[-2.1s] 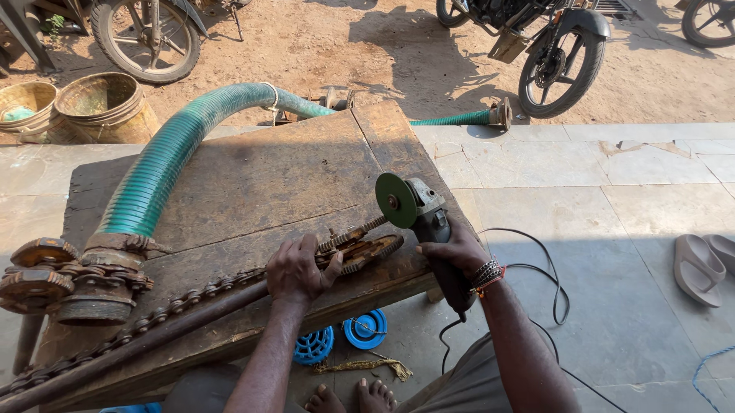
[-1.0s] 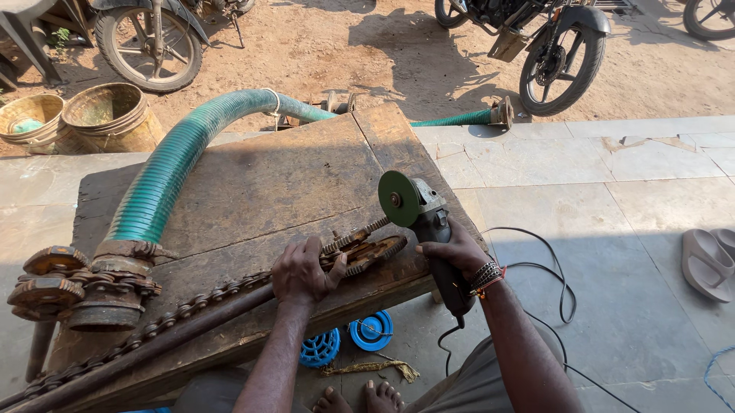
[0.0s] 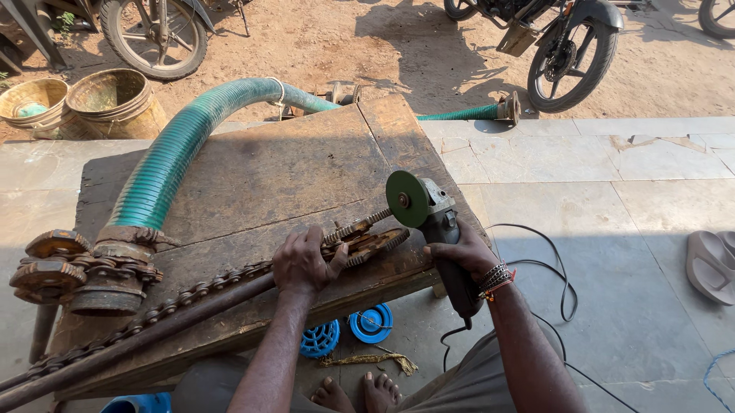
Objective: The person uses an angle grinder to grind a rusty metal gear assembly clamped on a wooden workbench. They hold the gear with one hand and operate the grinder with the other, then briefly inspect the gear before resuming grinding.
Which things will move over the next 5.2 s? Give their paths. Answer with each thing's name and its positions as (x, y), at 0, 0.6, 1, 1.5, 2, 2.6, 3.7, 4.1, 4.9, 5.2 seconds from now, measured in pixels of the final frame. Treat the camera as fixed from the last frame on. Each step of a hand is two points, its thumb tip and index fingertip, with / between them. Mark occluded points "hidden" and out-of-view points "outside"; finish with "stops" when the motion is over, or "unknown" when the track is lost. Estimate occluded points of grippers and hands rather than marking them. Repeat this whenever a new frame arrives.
angle grinder with green disc: (440, 229) (445, 235) (442, 227) (444, 232) (446, 232) (443, 231) (459, 242) (464, 238) (452, 230) (448, 225)
left hand: (345, 242)/(319, 240) (345, 242)/(319, 239) (346, 244)/(320, 239) (344, 240)/(317, 238) (345, 241)/(320, 238) (344, 242)/(319, 239) (335, 235)/(310, 239) stops
right hand: (427, 250)/(436, 226) (432, 258)/(437, 230) (429, 250)/(437, 225) (430, 253)/(435, 223) (433, 255)/(439, 228) (430, 251)/(435, 229) (469, 232)/(447, 243) (491, 230)/(451, 240) (462, 227)/(447, 242) (462, 222)/(447, 239)

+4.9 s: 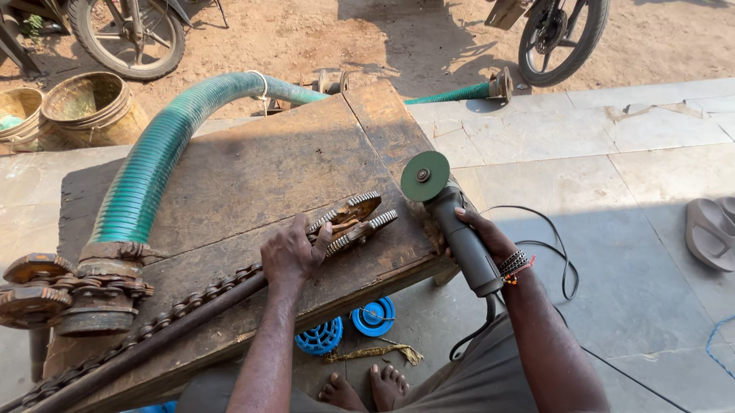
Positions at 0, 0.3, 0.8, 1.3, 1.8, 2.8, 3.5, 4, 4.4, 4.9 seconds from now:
angle grinder with green disc: (448, 216) (443, 212) (582, 228) outside outside outside outside outside outside hidden
rusty chain pipe wrench with toothed jaws: (235, 294) (237, 287) (238, 293) (302, 249) (298, 222) (336, 213) (335, 215) (327, 215) (191, 295) (182, 295)
left hand: (327, 228)/(303, 234) (330, 225)/(306, 231) (329, 232)/(305, 241) (313, 294)/(295, 294) (331, 376)/(319, 373) (338, 285)/(322, 283) (329, 233)/(299, 237) (310, 229)/(284, 235) (292, 227)/(268, 228) (280, 209)/(268, 224)
right hand: (458, 212)/(444, 227) (459, 207)/(444, 225) (575, 237)/(558, 222) outside/(708, 407) outside outside outside (711, 406)/outside (394, 223)/(424, 171) (372, 228)/(378, 186)

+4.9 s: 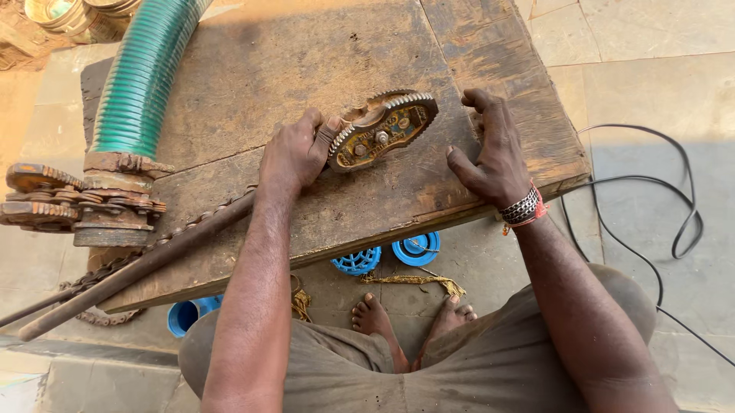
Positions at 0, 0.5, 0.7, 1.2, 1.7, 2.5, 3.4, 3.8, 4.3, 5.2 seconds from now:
rusty chain pipe wrench with toothed jaws: (230, 215) (241, 221) (245, 220) (258, 210) (260, 213) (258, 208) (249, 211) (251, 210) (254, 220) (238, 238)
left hand: (338, 119)/(321, 137) (340, 116)/(320, 136) (336, 119)/(317, 122) (348, 145)/(323, 149) (351, 142)/(324, 149) (342, 132)/(328, 147) (327, 121)/(321, 134) (336, 125)/(325, 139) (361, 161)/(331, 157) (311, 231)/(289, 175)
right hand: (455, 150)/(472, 91) (463, 151)/(472, 94) (462, 146)/(472, 91) (439, 165)/(453, 120) (429, 173)/(446, 119) (395, 139)/(415, 82) (358, 222)/(355, 177) (431, 135)/(433, 97) (420, 187)/(448, 86) (433, 196)/(435, 115)

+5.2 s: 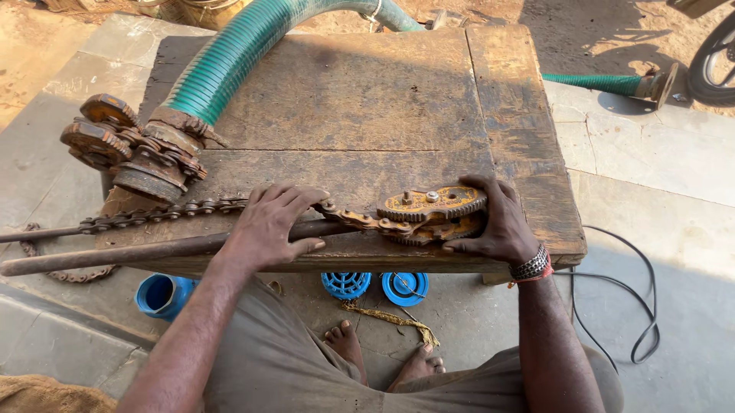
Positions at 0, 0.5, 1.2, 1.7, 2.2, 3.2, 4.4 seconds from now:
rusty chain pipe wrench with toothed jaws: (258, 236) (232, 223) (316, 194) (284, 221) (259, 230) (285, 237) (272, 222)
left hand: (325, 250)/(321, 194) (329, 220)/(308, 198) (265, 226)/(251, 198) (232, 245)/(232, 220) (218, 243)/(216, 226) (239, 270)/(221, 236) (205, 234)/(217, 216)
right hand: (447, 250)/(466, 178) (436, 212)/(464, 154) (467, 196)/(507, 147) (455, 195)/(459, 143) (434, 232)/(440, 163) (444, 238)/(480, 168) (453, 222)/(472, 171)

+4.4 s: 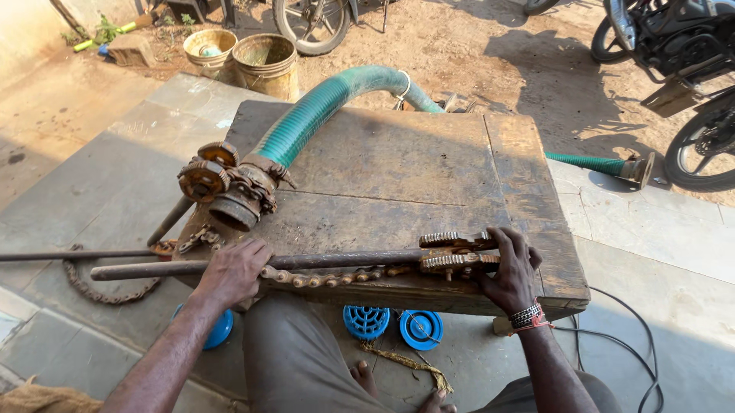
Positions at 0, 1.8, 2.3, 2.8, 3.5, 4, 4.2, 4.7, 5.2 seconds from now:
angle grinder with green disc: hidden outside outside outside (520, 306) (500, 294) (505, 292) (549, 278) (543, 249)
rusty chain pipe wrench with toothed jaws: (316, 262) (323, 256) (323, 256) (323, 256) (323, 256) (323, 256) (323, 256) (339, 246) (339, 241)
right hand: (473, 273)/(492, 228) outside outside outside (547, 330)/(504, 290) (543, 324)/(492, 287) (563, 306)/(495, 283) (529, 283)/(536, 271) (527, 255)/(533, 245)

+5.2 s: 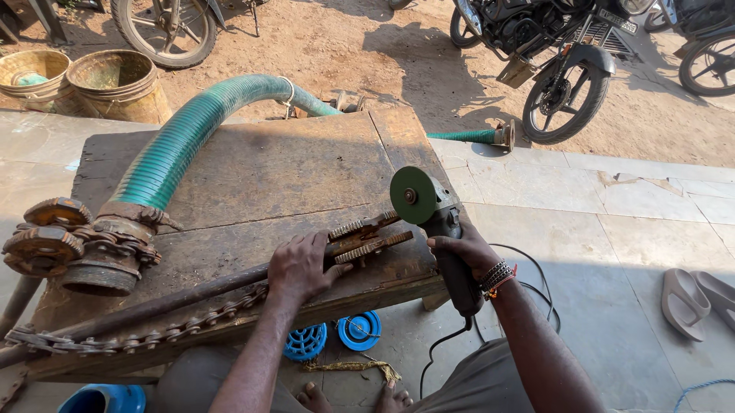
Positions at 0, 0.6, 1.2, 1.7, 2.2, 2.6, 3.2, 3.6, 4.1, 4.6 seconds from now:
left hand: (351, 268)/(320, 232) (349, 267)/(320, 233) (347, 266)/(321, 233) (322, 260)/(318, 237) (341, 275)/(319, 237) (349, 279)/(318, 237) (350, 281)/(317, 238) (353, 282)/(315, 236) (338, 270)/(318, 236) (338, 272)/(316, 239)

